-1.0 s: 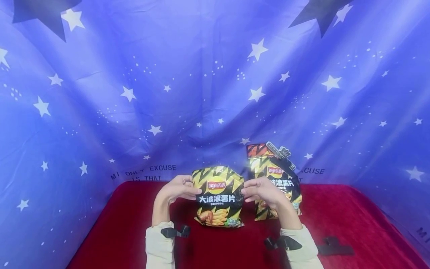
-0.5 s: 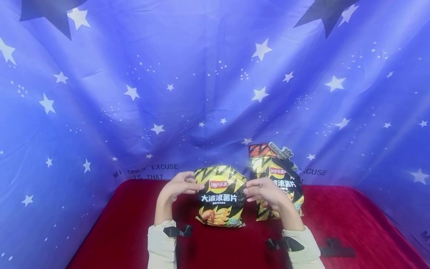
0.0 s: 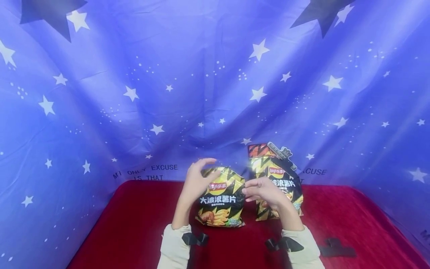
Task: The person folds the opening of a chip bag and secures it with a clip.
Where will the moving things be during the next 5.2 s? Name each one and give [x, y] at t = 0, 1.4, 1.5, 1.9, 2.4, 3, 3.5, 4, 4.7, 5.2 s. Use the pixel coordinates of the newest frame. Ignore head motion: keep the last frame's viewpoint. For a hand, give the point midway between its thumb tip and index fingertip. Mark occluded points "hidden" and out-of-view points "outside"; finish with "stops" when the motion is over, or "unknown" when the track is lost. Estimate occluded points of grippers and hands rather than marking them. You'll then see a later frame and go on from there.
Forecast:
left hand: [223, 167] [227, 171] [228, 171] [228, 172] [227, 173] [224, 177] [226, 175] [227, 175] stops
right hand: [248, 193] [245, 186] [245, 186] [245, 186] [246, 185] [247, 189] [247, 190] [246, 187] [243, 186] [240, 187]

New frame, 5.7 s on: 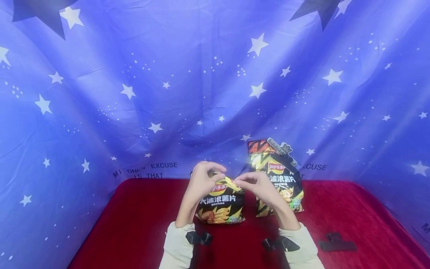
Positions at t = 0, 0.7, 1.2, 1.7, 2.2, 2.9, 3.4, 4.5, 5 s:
black bag clip: [337, 243] [337, 243] [337, 243] [337, 243] [337, 243] [337, 243] [337, 243] [338, 248] [301, 212]
right hand: [240, 184] [240, 183] [241, 181] [242, 180] [276, 183] [332, 231] [339, 236] [344, 241] [310, 208]

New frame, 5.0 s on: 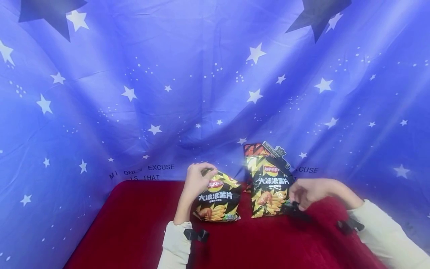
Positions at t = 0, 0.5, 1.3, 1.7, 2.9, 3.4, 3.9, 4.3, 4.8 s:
black bag clip: [295, 211] [261, 174] [252, 166] [254, 165] [248, 169] [246, 171] [241, 173] [237, 175] [233, 175]
right hand: [304, 208] [274, 171] [266, 160] [268, 161] [260, 165] [258, 167] [252, 169] [248, 170] [244, 172]

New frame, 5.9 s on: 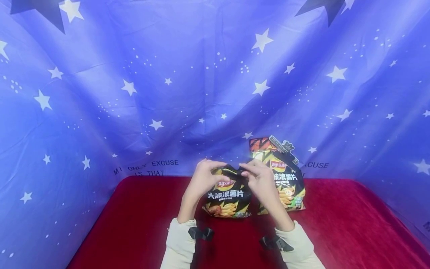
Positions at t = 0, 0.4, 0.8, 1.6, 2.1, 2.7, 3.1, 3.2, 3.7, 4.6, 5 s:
yellow and black chip bag: [226, 193] [226, 192] [226, 192] [226, 192] [227, 193] [226, 190] [226, 190] [227, 189] [226, 182] [223, 162] [222, 165]
black bag clip: [236, 173] [236, 174] [237, 174] [238, 173] [239, 174] [239, 171] [240, 169] [240, 169] [241, 162] [236, 143] [233, 146]
left hand: [235, 172] [236, 169] [235, 169] [234, 168] [234, 168] [219, 166] [211, 182] [210, 182] [210, 175] [214, 151] [214, 154]
right hand: [246, 169] [245, 169] [245, 169] [250, 182] [251, 182] [254, 185] [257, 187] [257, 187] [257, 177] [252, 155] [250, 158]

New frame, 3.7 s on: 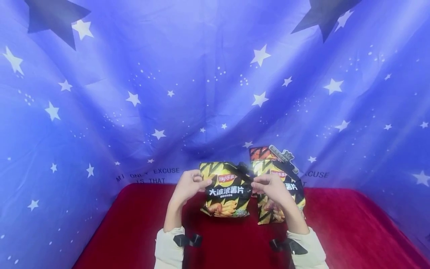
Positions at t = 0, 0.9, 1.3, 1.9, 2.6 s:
yellow and black chip bag: [226, 190] [223, 170] [222, 173] [221, 173] hidden
black bag clip: [241, 170] [236, 151] [234, 154] [232, 154] hidden
left hand: [210, 182] [215, 158] [215, 161] [210, 163] unknown
right hand: [257, 185] [252, 163] [250, 166] [248, 166] unknown

